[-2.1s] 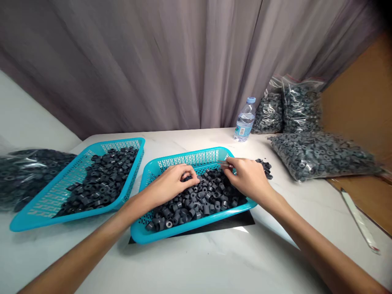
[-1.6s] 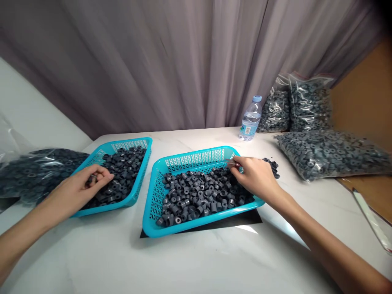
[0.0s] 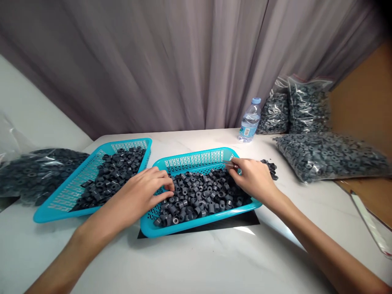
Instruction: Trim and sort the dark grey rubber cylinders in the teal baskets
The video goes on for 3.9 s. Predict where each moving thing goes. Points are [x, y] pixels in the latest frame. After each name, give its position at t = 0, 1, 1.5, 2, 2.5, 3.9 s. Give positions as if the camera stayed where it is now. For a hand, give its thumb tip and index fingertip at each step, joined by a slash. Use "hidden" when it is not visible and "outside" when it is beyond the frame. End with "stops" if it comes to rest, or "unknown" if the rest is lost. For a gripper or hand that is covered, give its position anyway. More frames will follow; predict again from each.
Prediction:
small bunch of dark grey rubber cylinders: hidden hidden hidden [177, 174] hidden [183, 160]
left hand: [175, 194]/[171, 194] [192, 192]/[192, 188] [193, 193]/[194, 187] [194, 175]/[195, 176] [198, 179]/[194, 179] [193, 162]/[190, 164]

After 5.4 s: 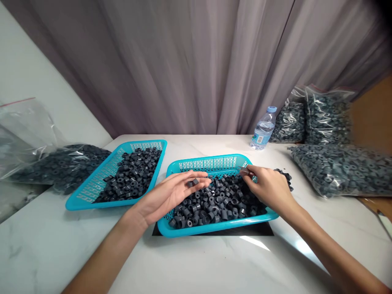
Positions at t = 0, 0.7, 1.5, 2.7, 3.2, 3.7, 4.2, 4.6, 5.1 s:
small bunch of dark grey rubber cylinders: [193, 183] [196, 189] [196, 199] [127, 167] hidden hidden hidden hidden hidden
left hand: [196, 172]/[208, 175] [197, 188]/[210, 177] [196, 203]/[210, 187] [139, 165]/[138, 159] [182, 188]/[179, 192] [177, 191]/[177, 198] [183, 183]/[185, 184] [186, 182]/[194, 181] [190, 184]/[190, 181]

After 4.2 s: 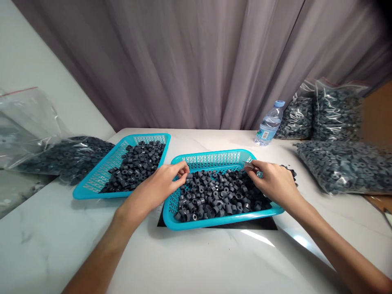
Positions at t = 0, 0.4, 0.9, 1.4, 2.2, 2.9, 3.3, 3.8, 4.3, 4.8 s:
small bunch of dark grey rubber cylinders: hidden hidden hidden hidden hidden [198, 183] [196, 181] [192, 179] [188, 182] [188, 183]
left hand: [187, 175]/[189, 177] [190, 175]/[197, 174] [193, 177]/[193, 174] [194, 177]/[194, 174] [190, 192]/[188, 197] [202, 182]/[205, 180] [195, 175]/[208, 182] [191, 172]/[203, 173] [197, 176]/[207, 173] [190, 166]/[208, 171]

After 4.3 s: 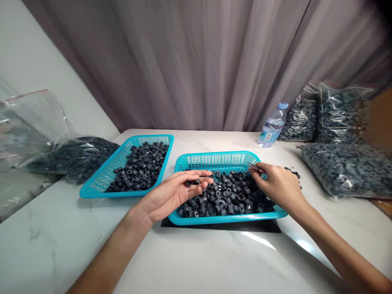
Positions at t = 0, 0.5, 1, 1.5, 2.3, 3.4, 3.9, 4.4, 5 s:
small metal snips: [256, 169] [254, 168] [255, 169] [259, 162] [258, 161] [259, 161] [259, 162] [252, 169] [253, 169]
small bunch of dark grey rubber cylinders: hidden hidden hidden hidden hidden hidden [238, 166] [238, 170] [233, 174]
left hand: [201, 177]/[211, 173] [194, 167]/[212, 171] [160, 150]/[163, 148] [168, 161]/[164, 154] [244, 169]/[242, 167] [242, 161]/[237, 166] [244, 161]/[238, 166] [252, 168]/[246, 171] [241, 166]/[241, 171]
right hand: [252, 170]/[255, 174] [253, 171]/[255, 174] [253, 171]/[255, 174] [255, 164]/[252, 170] [255, 163]/[252, 168] [257, 163]/[253, 166] [257, 163]/[253, 166] [246, 170]/[242, 166] [248, 168]/[247, 170]

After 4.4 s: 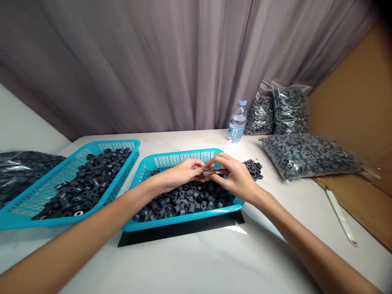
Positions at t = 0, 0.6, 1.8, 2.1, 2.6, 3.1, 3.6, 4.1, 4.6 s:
small metal snips: [216, 171] [215, 172] [210, 179] [211, 177] [219, 164] [233, 154] [223, 169] [234, 153] [232, 158]
small bunch of dark grey rubber cylinders: [202, 175] [197, 180] [189, 187] [190, 186] [180, 181] [98, 171] hidden hidden hidden
left hand: [214, 172]/[210, 175] [204, 171]/[204, 176] [192, 174]/[204, 180] [189, 174]/[201, 180] [183, 172]/[189, 172] [109, 167]/[106, 171] [202, 175]/[199, 179] [225, 170]/[222, 170] [217, 194]/[209, 191]
right hand: [209, 174]/[206, 170] [210, 172]/[209, 174] [207, 182]/[204, 182] [204, 177]/[204, 179] [213, 166]/[214, 168] [222, 158]/[225, 162] [222, 172]/[221, 174] [231, 155]/[231, 156] [229, 159]/[228, 160]

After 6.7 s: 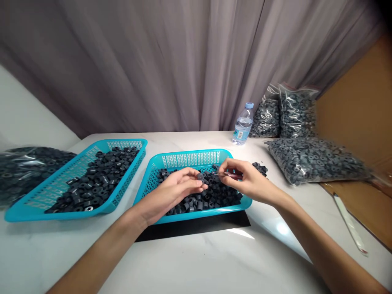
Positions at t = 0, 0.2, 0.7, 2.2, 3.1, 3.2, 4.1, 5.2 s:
small metal snips: [227, 174] [219, 177] [214, 181] [237, 179] [233, 183] [234, 185] [236, 179] [232, 179]
left hand: [204, 181]/[201, 177] [198, 182]/[199, 177] [207, 185]/[205, 182] [189, 176]/[181, 179] [208, 178]/[206, 186] [207, 179]/[205, 186] [216, 186]/[211, 186] [205, 184]/[199, 190]
right hand: [223, 178]/[222, 179] [217, 179]/[217, 180] [207, 184]/[208, 187] [237, 186]/[234, 187] [234, 188]/[229, 191] [234, 189]/[228, 192] [235, 184]/[228, 186] [233, 182]/[224, 184]

